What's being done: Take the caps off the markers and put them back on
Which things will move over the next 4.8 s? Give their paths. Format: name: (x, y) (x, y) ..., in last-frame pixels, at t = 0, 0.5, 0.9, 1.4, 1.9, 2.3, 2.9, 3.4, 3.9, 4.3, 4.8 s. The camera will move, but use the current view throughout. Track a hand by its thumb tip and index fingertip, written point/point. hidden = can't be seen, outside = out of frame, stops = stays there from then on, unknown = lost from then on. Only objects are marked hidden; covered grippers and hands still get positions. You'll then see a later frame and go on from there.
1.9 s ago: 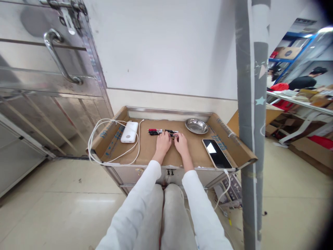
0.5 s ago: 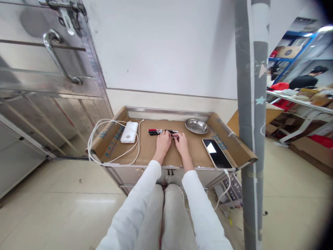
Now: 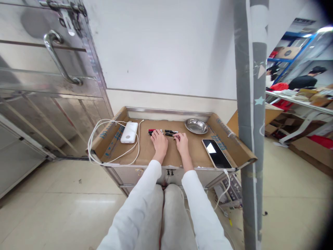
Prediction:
black-capped marker: (155, 134) (157, 134) (158, 134) (170, 135) (172, 136) (173, 137) (173, 136) (173, 137) (174, 137) (174, 136) (174, 134)
left hand: (162, 137)/(160, 133) (160, 136)/(159, 134) (162, 133)/(161, 132) (173, 135)/(172, 133) (174, 135)/(173, 135) (174, 136)/(174, 136) (174, 135)/(174, 136) (174, 137)/(174, 137) (174, 137)/(174, 137) (174, 139)/(176, 138) (174, 134)/(172, 129)

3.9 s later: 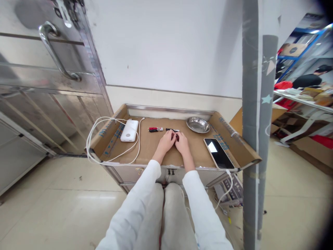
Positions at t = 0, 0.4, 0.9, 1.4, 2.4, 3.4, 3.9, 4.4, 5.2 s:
left hand: (175, 135)/(175, 136) (175, 138)/(177, 137) (175, 133)/(173, 127) (173, 132)/(174, 125) (166, 129)/(167, 124) (164, 130)/(166, 128) (168, 133)/(170, 132) (168, 137)/(171, 135) (170, 138)/(173, 139)
right hand: (176, 138)/(173, 135) (177, 138)/(174, 135) (178, 135)/(176, 134) (177, 135)/(174, 132) (176, 134)/(174, 131) (182, 132)/(179, 131) (183, 133)/(180, 131) (176, 135)/(172, 134) (176, 138)/(173, 135)

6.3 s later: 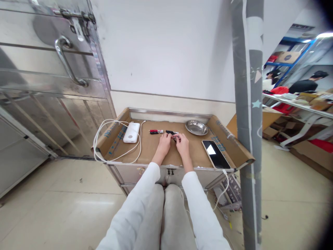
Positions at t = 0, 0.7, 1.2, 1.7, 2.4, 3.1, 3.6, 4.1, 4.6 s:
black-capped marker: (157, 133) (157, 133) (157, 133) (157, 133) (157, 133) (157, 135) (159, 135) (160, 135) (164, 136)
left hand: (169, 139)/(172, 138) (168, 138)/(172, 138) (166, 138)/(168, 137) (165, 137)/(166, 137) (162, 138)/(158, 131) (159, 137)/(158, 136) (161, 137)/(159, 136) (162, 137)/(160, 135) (165, 136)/(164, 135)

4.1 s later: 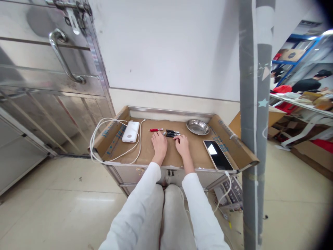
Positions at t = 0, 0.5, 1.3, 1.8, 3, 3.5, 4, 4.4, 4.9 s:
black-capped marker: (160, 135) (164, 136) (173, 138) (173, 137) (174, 134) (173, 134) stops
left hand: (162, 136)/(160, 135) (165, 136)/(165, 135) (172, 140)/(171, 138) (172, 139)/(171, 138) (173, 134)/(171, 129) (171, 133)/(170, 128) (168, 132)/(168, 129) (167, 132)/(168, 130) (166, 133)/(168, 132)

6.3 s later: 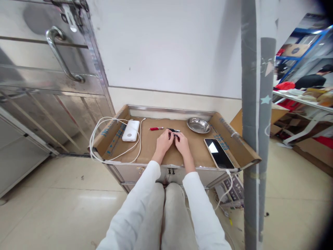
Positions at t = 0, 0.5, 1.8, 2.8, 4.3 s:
left hand: (172, 134)/(172, 134) (173, 135)/(173, 134) (176, 143)/(179, 143) (173, 140)/(176, 139) (173, 137)/(175, 137)
right hand: (176, 137)/(171, 133) (176, 136)/(171, 131) (185, 135)/(181, 130) (183, 134)/(178, 131) (178, 137)/(175, 134)

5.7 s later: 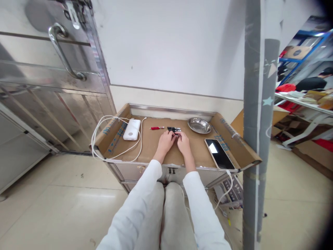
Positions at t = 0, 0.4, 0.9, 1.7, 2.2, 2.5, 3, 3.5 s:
red-capped marker: (158, 128) (158, 128) (158, 128) (158, 128) (158, 129) (161, 130) (167, 133) (174, 136)
left hand: (175, 137)/(174, 137) (172, 137)/(170, 136) (170, 136)/(170, 135) (164, 133)/(165, 124) (164, 131)/(165, 126) (163, 131)/(163, 130) (167, 130)/(167, 127) (176, 135)/(176, 133)

